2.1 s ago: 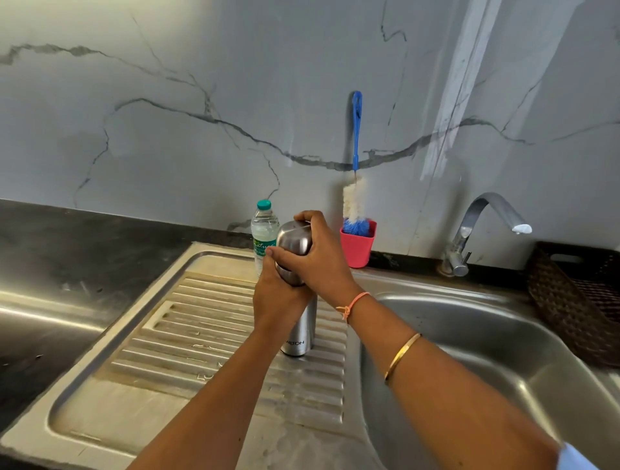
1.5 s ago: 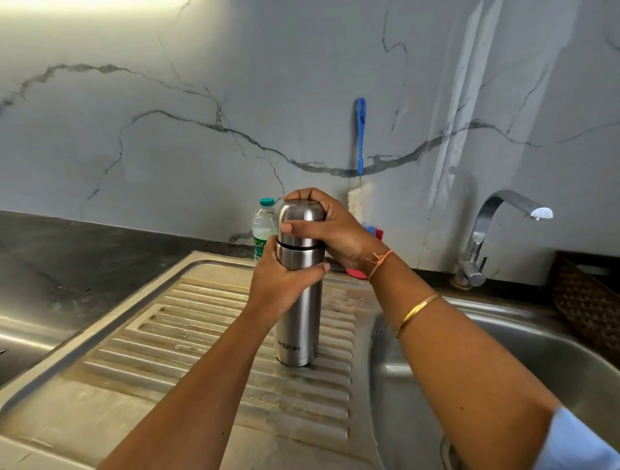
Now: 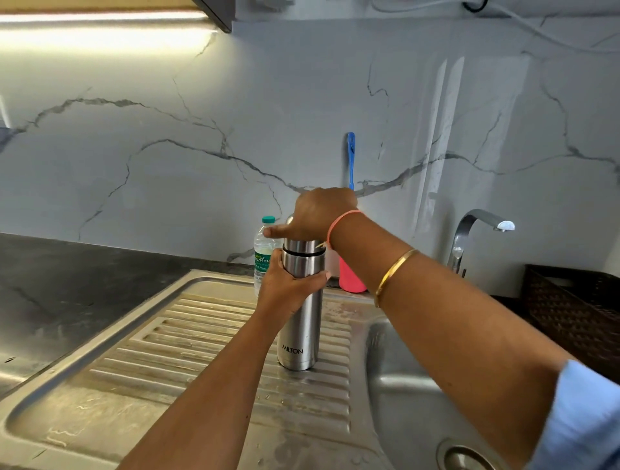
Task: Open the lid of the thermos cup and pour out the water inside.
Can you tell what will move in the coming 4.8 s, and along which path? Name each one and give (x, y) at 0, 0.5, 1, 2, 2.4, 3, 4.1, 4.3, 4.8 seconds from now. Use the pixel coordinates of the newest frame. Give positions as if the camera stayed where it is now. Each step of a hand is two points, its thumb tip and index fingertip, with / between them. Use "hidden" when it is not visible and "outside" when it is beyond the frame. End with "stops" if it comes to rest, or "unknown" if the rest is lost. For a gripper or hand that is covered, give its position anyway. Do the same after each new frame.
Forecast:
steel thermos body: (301, 311) (301, 311) (301, 312) (301, 310) (290, 316) (277, 316) (273, 320) stops
steel thermos cap: (303, 238) (304, 236) (304, 233) (308, 217) (347, 239) (334, 325) (328, 329) stops
black thermos stopper: hidden hidden hidden (292, 246) (292, 246) (292, 246) (257, 236) (258, 237) (253, 233)
left hand: (328, 275)/(304, 253) (329, 274)/(303, 249) (329, 275)/(302, 251) (329, 276)/(302, 252) (319, 278)/(285, 254) (307, 281)/(275, 253) (303, 284)/(280, 257) stops
right hand: (265, 228)/(306, 210) (273, 226)/(298, 213) (286, 237)/(290, 212) (291, 217)/(311, 195) (333, 227)/(355, 220) (321, 327)/(335, 306) (249, 233)/(270, 219) (254, 239)/(264, 222) (241, 229)/(287, 214)

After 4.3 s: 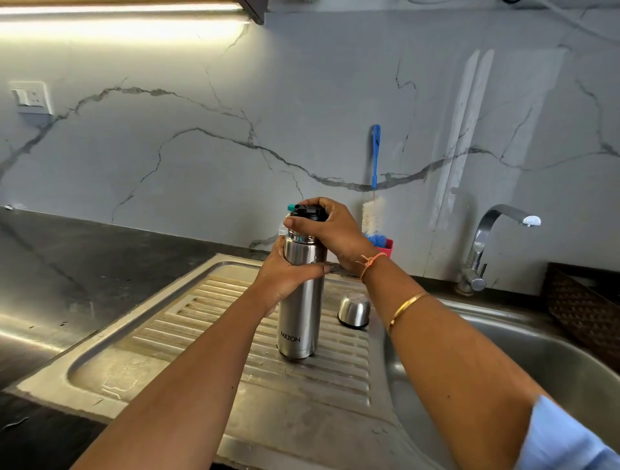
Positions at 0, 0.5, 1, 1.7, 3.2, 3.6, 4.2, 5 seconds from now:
black thermos stopper: (308, 215) (303, 213) (302, 220) (310, 217) (309, 215) (308, 215) (312, 214) (361, 244)
right hand: (286, 223)/(296, 209) (275, 214)/(316, 202) (287, 210)/(304, 190) (292, 221)/(328, 189) (312, 213)/(337, 183) (305, 208)/(332, 174) (294, 217)/(321, 183) (357, 227)/(363, 220)

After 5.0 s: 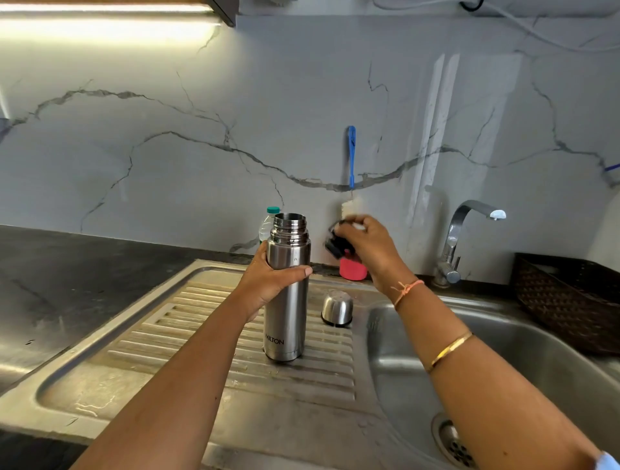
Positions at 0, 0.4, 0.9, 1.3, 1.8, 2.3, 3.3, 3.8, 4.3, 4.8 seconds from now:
steel thermos body: (286, 292) (287, 291) (287, 290) (284, 293) (339, 309) (463, 349) (488, 389) (491, 389) (496, 385) (495, 384)
black thermos stopper: (340, 243) (339, 317) (332, 327) stops
left hand: (311, 271)/(293, 245) (310, 271)/(293, 244) (315, 274)/(292, 245) (312, 268)/(285, 244) (369, 271)/(332, 253) (437, 356)/(417, 337) (376, 380)/(371, 350) stops
right hand: (336, 227)/(341, 219) (323, 321)/(331, 308) (313, 335)/(324, 312) (331, 288)/(330, 271) (327, 328)/(336, 257) (429, 352)/(445, 281) (457, 391)/(456, 323) (460, 390)/(457, 323) (467, 390)/(459, 319) (466, 388)/(457, 320)

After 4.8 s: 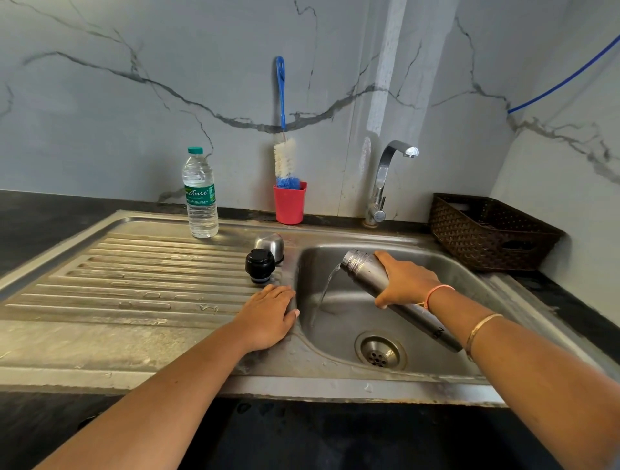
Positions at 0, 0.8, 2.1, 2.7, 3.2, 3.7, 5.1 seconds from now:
steel thermos body: (399, 299) (398, 289) (410, 279) (411, 275) (412, 277) (411, 278) (421, 272)
right hand: (375, 305)/(374, 251) (372, 302)/(369, 249) (381, 294)/(374, 239) (383, 292)/(373, 235) (381, 294)/(370, 239) (382, 294)/(369, 241) (394, 290)/(374, 239)

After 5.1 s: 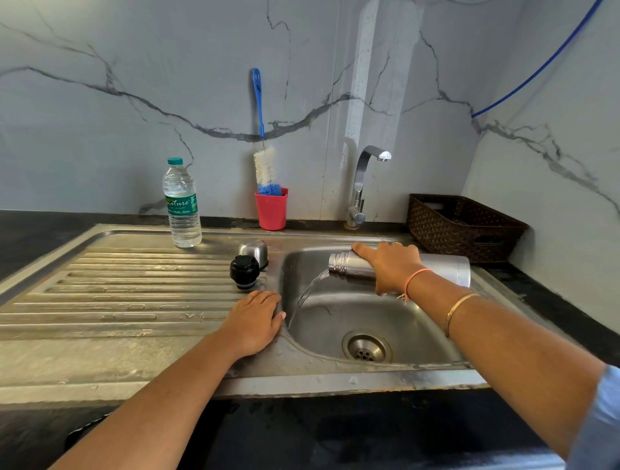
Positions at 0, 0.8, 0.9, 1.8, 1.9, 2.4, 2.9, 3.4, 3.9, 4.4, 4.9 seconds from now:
steel thermos body: (399, 268) (399, 265) (400, 264) (382, 248) (379, 245) (383, 243) (389, 253) (392, 258) (387, 264) (342, 262) (295, 241)
left hand: (284, 309)/(280, 288) (284, 309)/(281, 289) (284, 309)/(281, 289) (284, 310)/(280, 288) (284, 310)/(280, 288) (284, 309)/(280, 288) (283, 309)/(280, 289) (284, 308)/(280, 289) (282, 309)/(279, 291) (286, 316)/(285, 293) (301, 298)/(271, 247)
right hand: (375, 288)/(353, 239) (374, 283)/(350, 243) (374, 279)/(350, 242) (357, 266)/(326, 249) (358, 263)/(325, 247) (361, 265)/(328, 247) (359, 276)/(332, 249) (364, 281)/(336, 253) (362, 281)/(333, 244) (314, 262)/(337, 205) (266, 225)/(306, 190)

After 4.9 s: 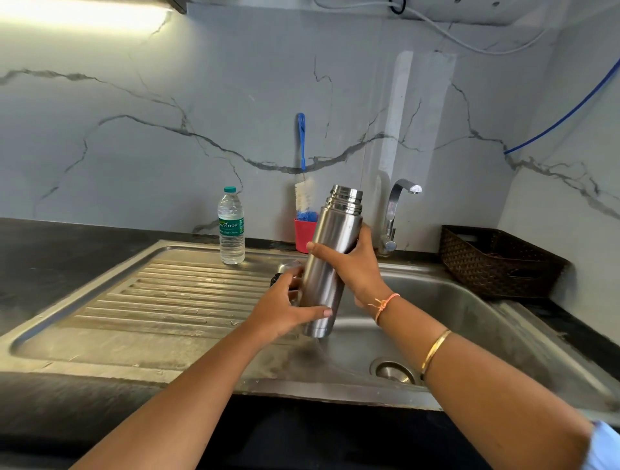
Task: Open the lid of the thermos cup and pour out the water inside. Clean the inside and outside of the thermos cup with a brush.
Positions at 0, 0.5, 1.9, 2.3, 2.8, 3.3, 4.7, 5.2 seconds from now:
steel thermos body: (331, 262) (295, 250) (204, 234) (211, 230) (228, 232) (229, 238) (220, 227) (220, 227)
left hand: (334, 313)/(309, 267) (306, 296)/(278, 260) (183, 212)/(176, 252) (226, 193)/(168, 185) (251, 228)/(216, 198) (250, 236)/(214, 203) (313, 221)/(306, 216) (287, 217)/(290, 219)
right hand: (307, 246)/(343, 218) (274, 238)/(304, 213) (253, 205)/(251, 197) (250, 261)/(251, 250) (282, 272)/(277, 267) (307, 262)/(303, 262) (336, 215)/(335, 217) (310, 171)/(314, 171)

